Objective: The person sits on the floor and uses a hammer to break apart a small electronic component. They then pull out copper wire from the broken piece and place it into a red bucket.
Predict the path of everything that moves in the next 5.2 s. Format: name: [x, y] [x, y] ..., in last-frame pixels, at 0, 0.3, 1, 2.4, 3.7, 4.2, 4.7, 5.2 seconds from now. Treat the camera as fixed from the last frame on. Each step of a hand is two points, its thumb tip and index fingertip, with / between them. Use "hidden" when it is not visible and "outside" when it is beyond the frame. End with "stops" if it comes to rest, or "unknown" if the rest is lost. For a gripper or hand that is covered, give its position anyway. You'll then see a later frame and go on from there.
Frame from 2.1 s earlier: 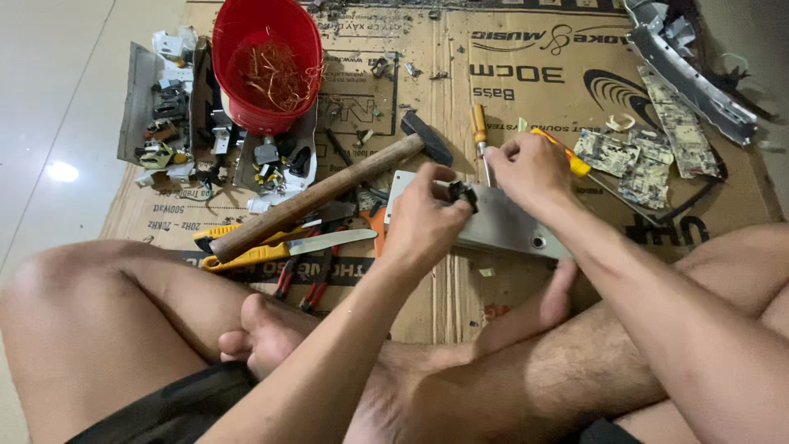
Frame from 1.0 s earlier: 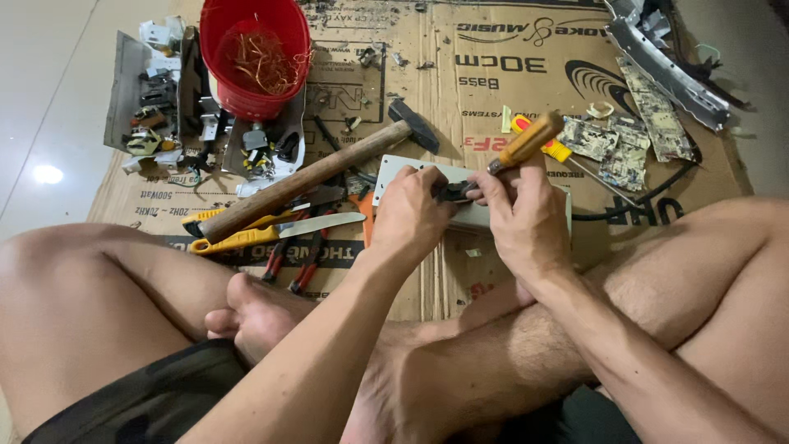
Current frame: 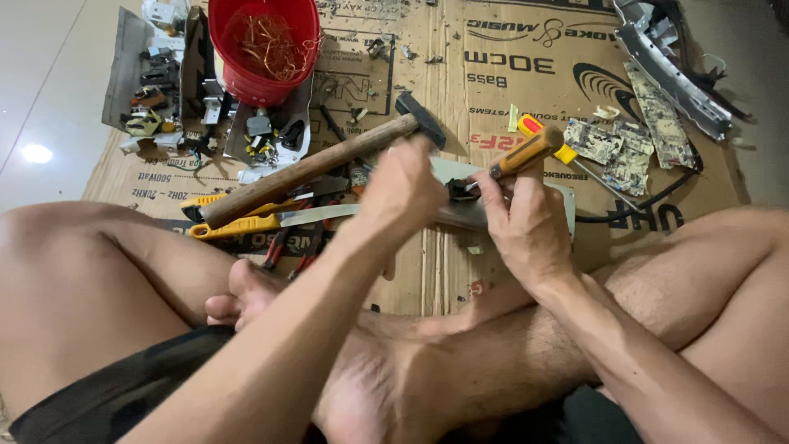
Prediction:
wooden-handled hammer: [325, 163] [325, 159] [438, 115] [344, 142] [346, 218] [348, 221] [346, 222] [351, 218]
wooden-handled screwdriver: [508, 165] [500, 164] [493, 151] [491, 140] [542, 142] [516, 151] stops
left hand: [430, 188]/[431, 170] [335, 158]/[332, 149] [412, 155]/[399, 215] [332, 185]/[345, 257] [352, 236]/[353, 266] [353, 242]/[350, 269] [352, 242]/[351, 274] [361, 245]/[350, 267]
right hand: [487, 175]/[500, 180] [480, 172]/[491, 175] [471, 177]/[497, 181] [472, 155]/[474, 151] [533, 171]/[520, 172] [482, 172]/[480, 196] [487, 165]/[486, 186] [486, 166]/[483, 182]

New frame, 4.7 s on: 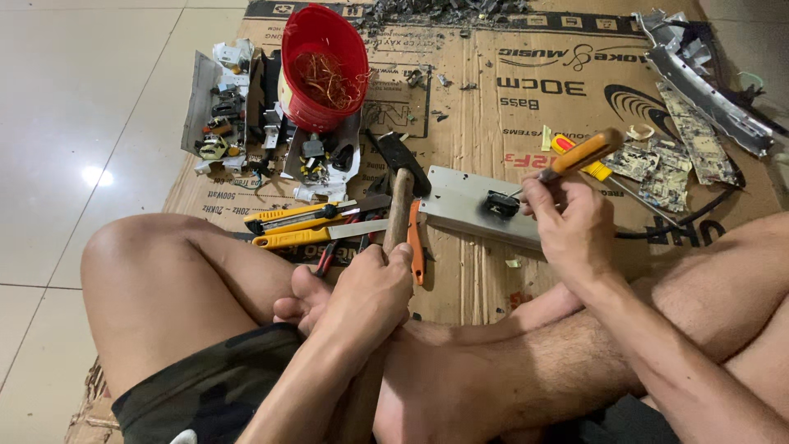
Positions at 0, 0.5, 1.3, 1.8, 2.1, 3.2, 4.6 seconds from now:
wooden-handled hammer: [396, 232] [399, 228] [472, 180] [564, 163] [537, 179] [568, 107] [551, 128]
wooden-handled screwdriver: [561, 168] [558, 164] [529, 169] hidden hidden hidden hidden
left hand: [403, 249]/[399, 280] [410, 252]/[397, 273] [465, 247]/[436, 263] [556, 232]/[495, 279] [531, 233]/[491, 278] [553, 194]/[505, 242] [545, 205]/[494, 248]
right hand: [526, 179]/[524, 199] [525, 180]/[522, 195] [504, 188]/[517, 202] [522, 205]/[519, 218] [539, 208]/[544, 223] [508, 200]/[508, 220] [521, 198]/[522, 229]

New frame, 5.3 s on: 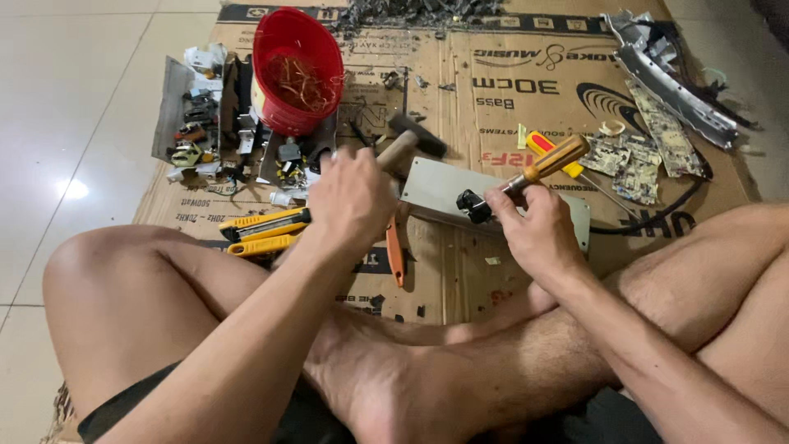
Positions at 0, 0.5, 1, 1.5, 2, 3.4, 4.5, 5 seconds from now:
wooden-handled screwdriver: [536, 171] [522, 181] [460, 241] [463, 249] [456, 247] [446, 153] stops
small black electronic component with copper coil: [475, 206] [470, 227] [414, 238] hidden hidden [445, 232] [447, 222] [444, 225]
left hand: [384, 183]/[368, 177] [475, 210]/[473, 218] [422, 211]/[423, 242] [412, 220]/[419, 257] [400, 222]/[406, 260] [447, 222]/[452, 217] [436, 227]/[434, 215] [444, 233]/[437, 217]
right hand: [489, 195]/[497, 210] [489, 184]/[507, 186] [460, 242]/[477, 260] [445, 252]/[487, 271] [438, 257]/[479, 265] [451, 238]/[453, 241] [447, 223]/[444, 212] [458, 220]/[461, 221]

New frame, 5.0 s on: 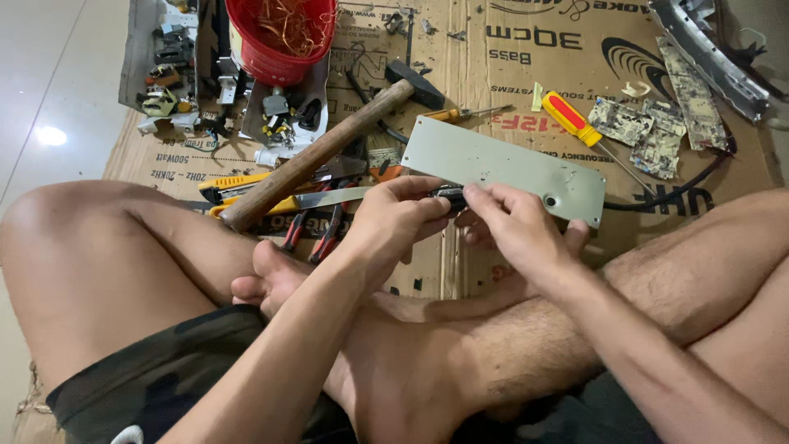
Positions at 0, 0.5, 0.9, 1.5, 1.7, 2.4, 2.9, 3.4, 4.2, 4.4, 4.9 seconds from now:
small black electronic component with copper coil: [450, 197] [446, 195] [458, 206] [462, 209] [457, 217] [464, 208] [468, 204] [464, 203] [461, 194] [443, 204] [438, 228]
left hand: [448, 205]/[441, 186] [444, 207]/[437, 183] [450, 196]/[450, 197] [448, 203]/[451, 201] [443, 208]/[446, 214] [449, 194]/[453, 201] [475, 226]/[462, 191] [479, 226]/[461, 195] [449, 207]/[460, 178] [438, 197]/[453, 178] [464, 206]/[457, 202]
right hand: [464, 191]/[467, 192] [473, 202]/[463, 220] [480, 200]/[470, 229] [476, 189]/[469, 227] [477, 196]/[465, 219] [468, 198]/[452, 188] [474, 195]/[463, 185] [478, 210]/[465, 193] [498, 192]/[485, 186] [497, 192]/[485, 186] [487, 201]/[474, 186]

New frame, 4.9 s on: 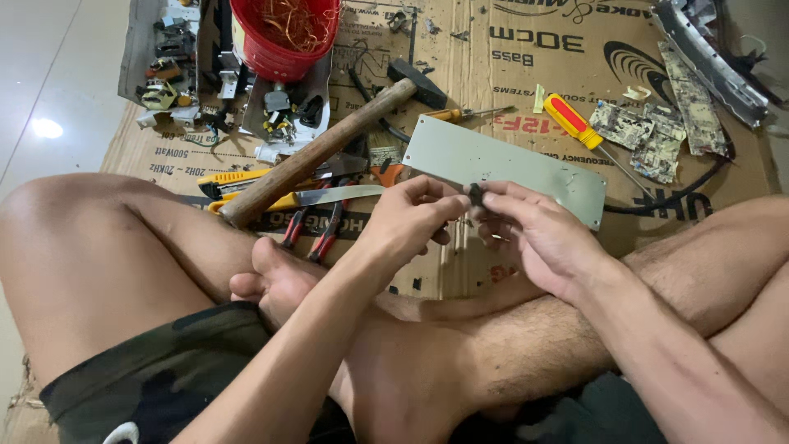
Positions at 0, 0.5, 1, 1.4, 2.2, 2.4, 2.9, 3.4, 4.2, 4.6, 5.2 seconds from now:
small black electronic component with copper coil: [439, 227] hidden hidden hidden [425, 224] [389, 220] [433, 249] [309, 133] [443, 214] [457, 206] [497, 164]
small black broken fragment: [476, 195] [466, 202] [465, 204] [462, 202] [473, 197] [474, 195] [463, 207] hidden hidden hidden hidden
left hand: [466, 205]/[459, 201] [456, 204]/[458, 204] [457, 212]/[455, 219] [459, 212]/[459, 227] [438, 196]/[440, 208] [378, 167]/[399, 191] [457, 202]/[461, 222] [294, 95]/[303, 102] [442, 218]/[435, 182] [446, 207]/[446, 196] [348, 147]/[344, 128]
right hand: [488, 201]/[475, 186] [469, 212]/[459, 207] [470, 218]/[467, 212] [470, 212]/[461, 213] [479, 198]/[467, 200] [482, 195]/[470, 197] [465, 207]/[465, 209] [469, 204]/[468, 209] [456, 217]/[452, 192] [463, 207]/[461, 185] [500, 184]/[510, 158]

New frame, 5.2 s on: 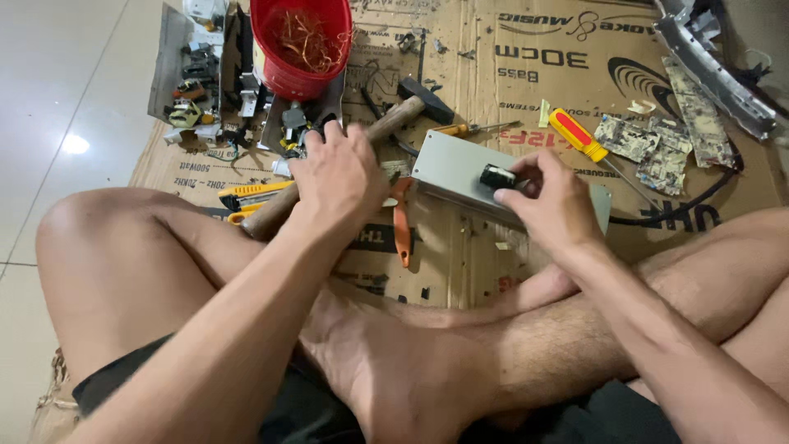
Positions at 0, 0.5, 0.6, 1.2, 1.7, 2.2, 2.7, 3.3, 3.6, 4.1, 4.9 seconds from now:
wooden-handled hammer: [345, 157] [379, 136] [412, 153] [508, 234] [534, 126] [445, 202] [390, 160] [375, 165] stops
small black electronic component with copper coil: [498, 179] [498, 184] [502, 184] [514, 182] [514, 182] [514, 182] [495, 193] [463, 221] [464, 223] [461, 235] [467, 227]
left hand: [357, 163]/[354, 145] [392, 152]/[372, 162] [407, 174]/[396, 163] [504, 270]/[466, 277] [528, 180]/[495, 218] [446, 220]/[433, 256] [451, 179]/[428, 163] [461, 224]/[458, 216] [470, 223]/[469, 221] [454, 230]/[452, 233] [441, 225]/[452, 221]
right hand: [503, 198]/[512, 173] [495, 203]/[509, 179] [496, 209]/[514, 175] [560, 210]/[540, 184] [555, 206]/[538, 182] [524, 201]/[530, 177] [499, 211]/[491, 192] [467, 241]/[458, 211] [460, 237]/[459, 212] [464, 244]/[465, 225] [461, 238]/[462, 224]

